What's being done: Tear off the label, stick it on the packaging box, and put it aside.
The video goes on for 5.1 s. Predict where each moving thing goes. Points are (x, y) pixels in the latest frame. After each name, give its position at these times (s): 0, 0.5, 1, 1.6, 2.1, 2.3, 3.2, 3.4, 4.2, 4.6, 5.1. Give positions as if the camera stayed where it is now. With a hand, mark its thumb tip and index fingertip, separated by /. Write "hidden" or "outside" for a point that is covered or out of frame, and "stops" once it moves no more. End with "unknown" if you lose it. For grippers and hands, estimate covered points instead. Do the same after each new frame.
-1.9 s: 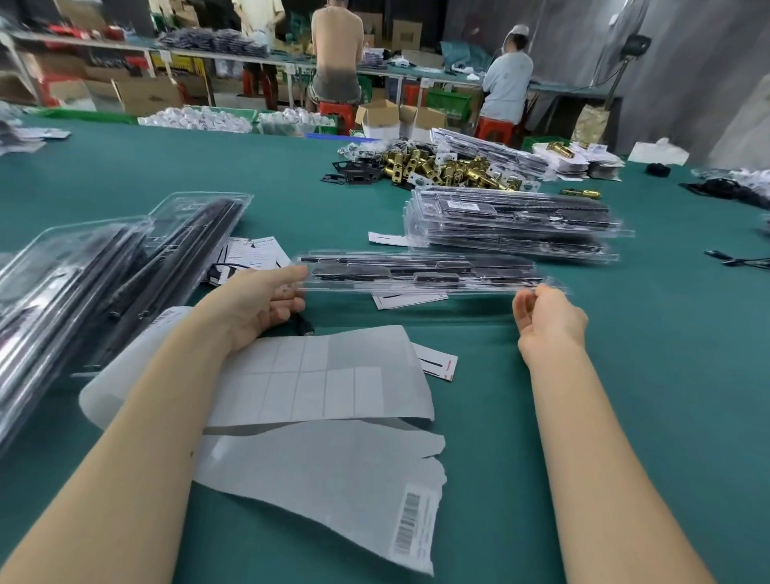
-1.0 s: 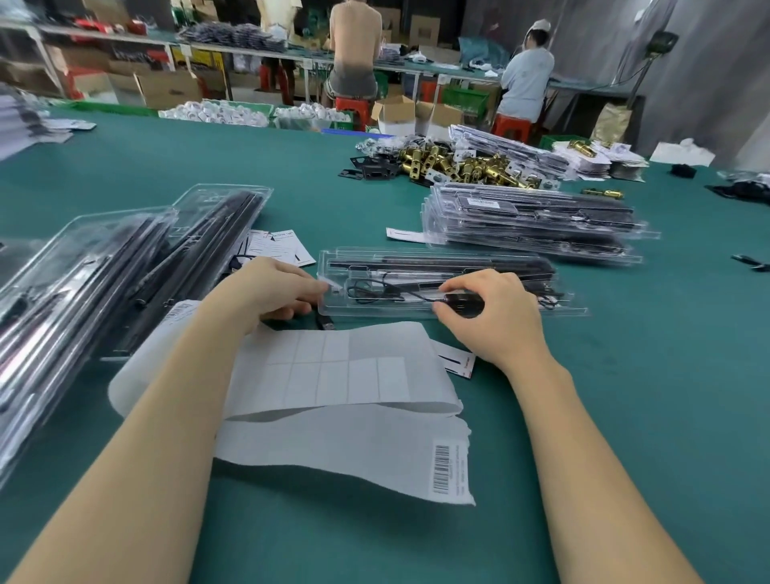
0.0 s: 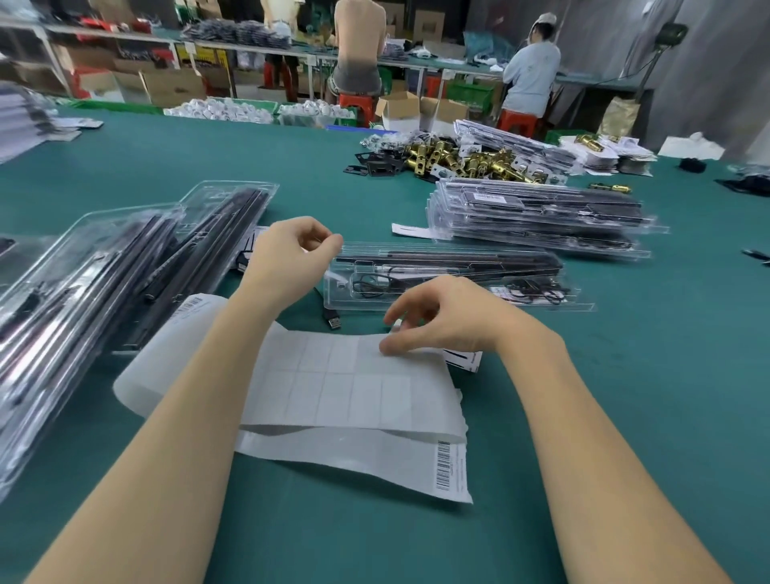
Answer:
white barcode label sheet: (325, 388) (368, 331) (361, 329) (399, 346) (398, 361) (404, 361) (425, 368) (426, 371) (420, 379) (412, 389) (461, 471)
small barcode label: hidden hidden hidden (439, 265) (411, 257) (404, 255) (411, 258) (410, 262) (416, 257) (446, 251) (446, 217)
left hand: (339, 235)/(335, 249) (381, 303)/(381, 279) (429, 230)/(408, 274) (400, 187)/(405, 202) (407, 266)/(409, 255) (400, 270)/(405, 254) (414, 250)/(423, 246) (411, 262)/(427, 249) (403, 250)/(414, 254) (391, 267)/(399, 264) (513, 325)/(498, 333)
right hand: (376, 346)/(382, 329) (451, 263)/(457, 255) (495, 253)/(489, 250) (479, 253)/(492, 247) (474, 290)/(428, 257) (456, 256)/(437, 250) (426, 258)/(427, 249) (426, 264)/(425, 258) (421, 272)/(428, 271) (463, 262)/(470, 259) (462, 227)/(463, 219)

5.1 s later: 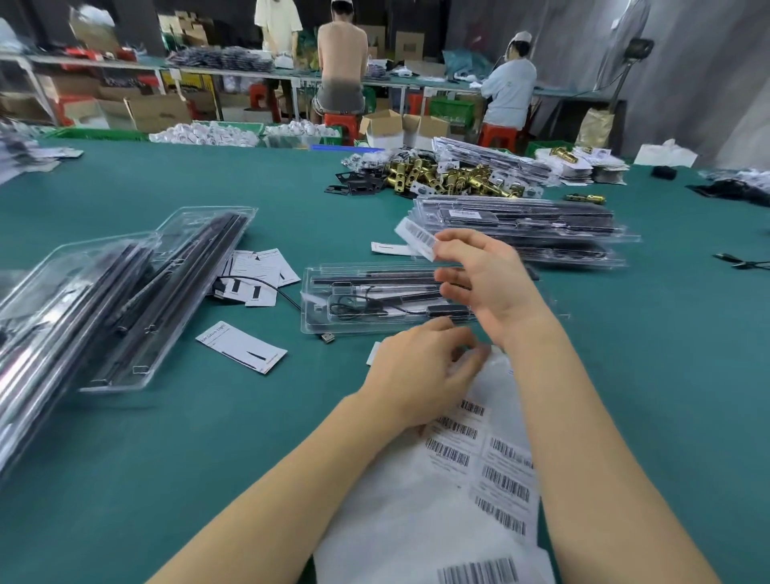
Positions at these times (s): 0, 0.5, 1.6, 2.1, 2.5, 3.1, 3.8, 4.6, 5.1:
clear plastic packaging box with black lamp parts: (415, 297) (415, 297) (415, 297) (415, 297) (415, 297) (415, 297) (415, 297) (427, 267) (399, 232)
white barcode label sheet: (439, 494) (368, 392) stops
small barcode label: (416, 237) (379, 253) (358, 297) (359, 299) (361, 299) (361, 300) (356, 301) (372, 275) (316, 246)
left hand: (487, 341)/(474, 349) (317, 270)/(319, 266) (328, 301)/(338, 292) (347, 301)/(339, 292) (346, 302)/(355, 300) (348, 301)/(354, 299) (351, 292)/(344, 303) (332, 247)/(323, 255) (297, 247)/(302, 248)
right hand: (432, 247)/(432, 239) (395, 253)/(393, 250) (371, 285)/(370, 288) (371, 287)/(369, 289) (373, 290)/(370, 291) (375, 291)/(368, 294) (361, 291)/(368, 297) (412, 264)/(404, 264) (400, 271)/(392, 317)

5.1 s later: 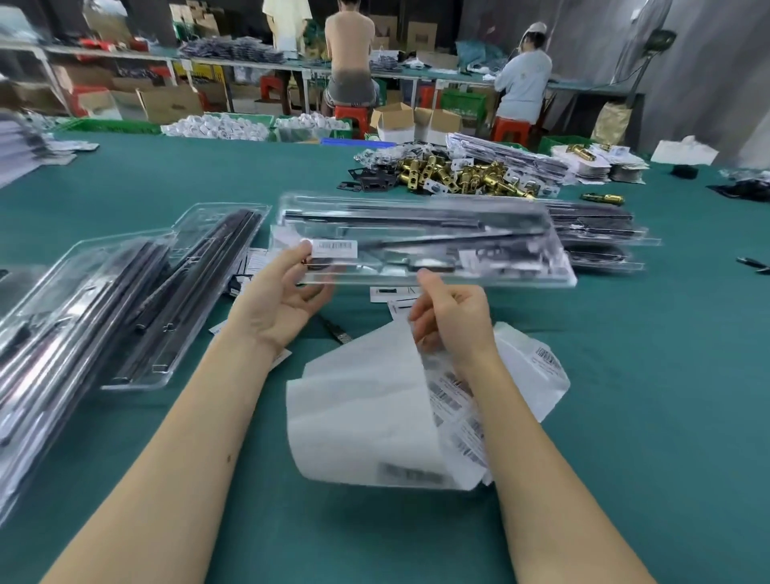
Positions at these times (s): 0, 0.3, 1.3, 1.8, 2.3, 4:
clear plastic packaging box with black lamp parts: (423, 241) (411, 223) (425, 237) (435, 238) (433, 235) (529, 204)
white barcode label sheet: (403, 409) (403, 409) (403, 409) (403, 409) (403, 409) (477, 380)
small barcode label: (333, 248) (329, 246) (339, 252) (341, 255) (345, 253) (479, 204)
left hand: (313, 247)/(318, 248) (306, 242)/(306, 243) (330, 257)/(323, 256) (333, 260)/(327, 261) (338, 261)/(330, 258) (399, 232)/(392, 239)
right hand: (416, 274)/(407, 320) (443, 258)/(430, 259) (438, 261)/(432, 264) (429, 266)/(434, 271) (435, 263)/(432, 263) (352, 320)/(363, 328)

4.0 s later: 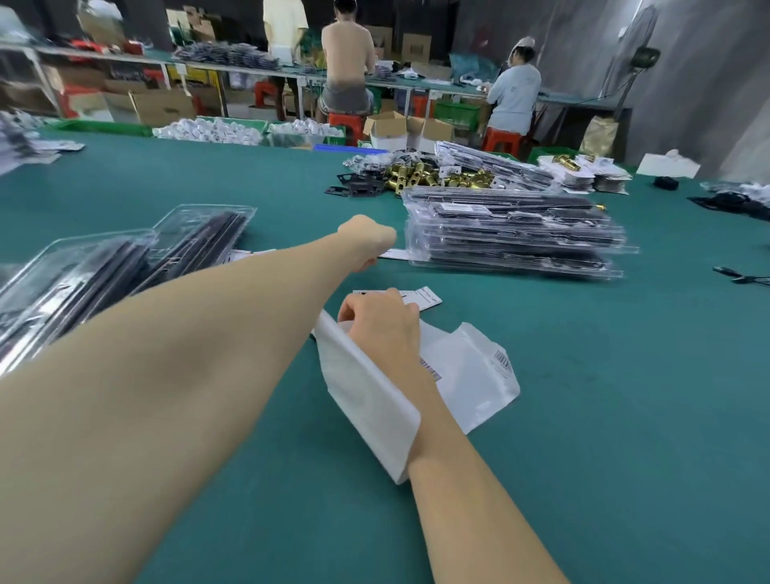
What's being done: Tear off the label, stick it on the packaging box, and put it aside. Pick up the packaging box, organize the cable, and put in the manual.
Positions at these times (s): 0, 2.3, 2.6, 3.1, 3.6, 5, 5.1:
white barcode label sheet: (439, 379) (354, 432) (378, 428) (383, 427) (422, 508) (453, 420) (453, 420)
clear plastic packaging box with black lamp parts: (199, 241) (285, 233) (355, 242) (373, 269) (353, 274) (303, 198) (305, 195)
bundled black USB cable: hidden (206, 236) (266, 228) (267, 233) (268, 232) (236, 174) (237, 170)
left hand: (382, 237)/(375, 243) (398, 328)/(376, 344) (384, 332)/(370, 344) (365, 309)/(372, 308) (462, 393)/(456, 391) (290, 212)/(279, 233) (291, 208)/(283, 227)
right hand: (331, 323)/(343, 331) (323, 224)/(320, 235) (390, 260)/(385, 255) (404, 278)/(396, 279) (380, 282)/(376, 286) (350, 294)/(340, 305) (346, 318)/(338, 327)

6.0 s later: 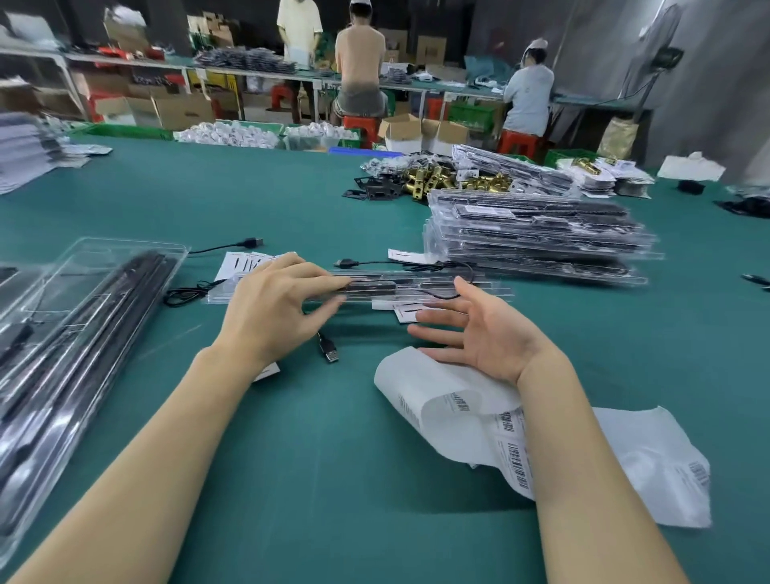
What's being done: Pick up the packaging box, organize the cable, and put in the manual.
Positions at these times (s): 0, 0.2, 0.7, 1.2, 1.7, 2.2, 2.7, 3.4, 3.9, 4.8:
clear plastic packaging box with black lamp parts: (361, 287) (356, 279) (320, 253) (333, 239) (355, 218) (372, 309) (373, 316) (310, 314) (312, 308) (280, 315)
bundled black USB cable: (427, 265) (432, 263) (429, 233) (438, 274) (447, 313) (383, 385) (434, 358) (429, 307) (441, 296) (373, 268)
left hand: (336, 291)/(345, 282) (323, 276)/(345, 265) (272, 199)/(294, 195) (325, 250)/(304, 320) (342, 248)/(337, 227) (326, 294)/(338, 263) (345, 279)/(326, 274) (260, 269)/(255, 284) (289, 263)/(274, 252) (373, 276)/(372, 264)
right hand: (451, 279)/(424, 308) (453, 268)/(428, 317) (443, 262)/(462, 237) (465, 264)/(456, 272) (489, 247)/(499, 296) (411, 365)/(402, 361) (421, 333)/(419, 336) (433, 321)/(426, 318) (438, 291)/(439, 280) (415, 271)/(402, 269)

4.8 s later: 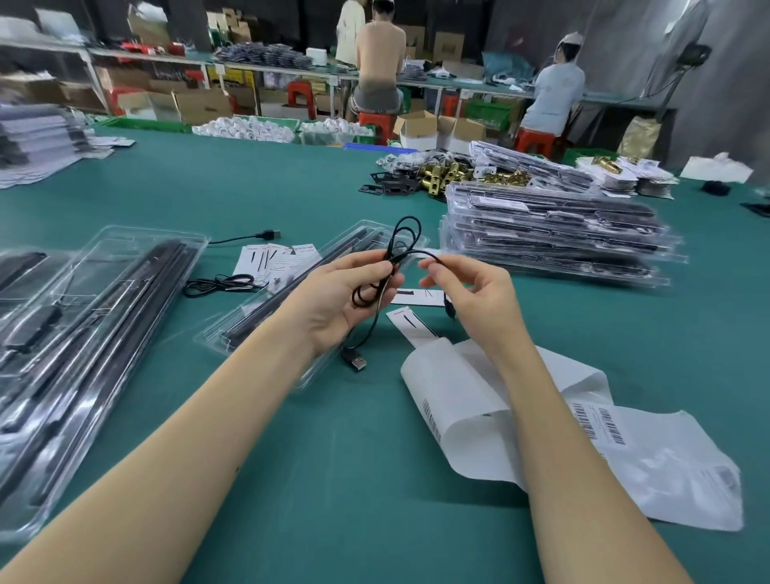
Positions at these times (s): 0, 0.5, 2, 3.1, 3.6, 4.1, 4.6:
bundled black USB cable: (391, 261) (421, 289) (417, 299) (396, 270) (413, 262) (436, 266) (426, 273)
left hand: (391, 269)/(390, 257) (398, 293)/(414, 281) (413, 302)/(419, 286) (406, 282)/(389, 242) (408, 274)/(413, 249) (406, 293)/(407, 279) (401, 276)/(410, 269)
right hand: (433, 265)/(420, 262) (412, 307)/(410, 296) (425, 273)/(417, 271) (409, 282)/(411, 273) (414, 282)/(421, 263) (423, 272)/(429, 258) (416, 281)/(421, 275)

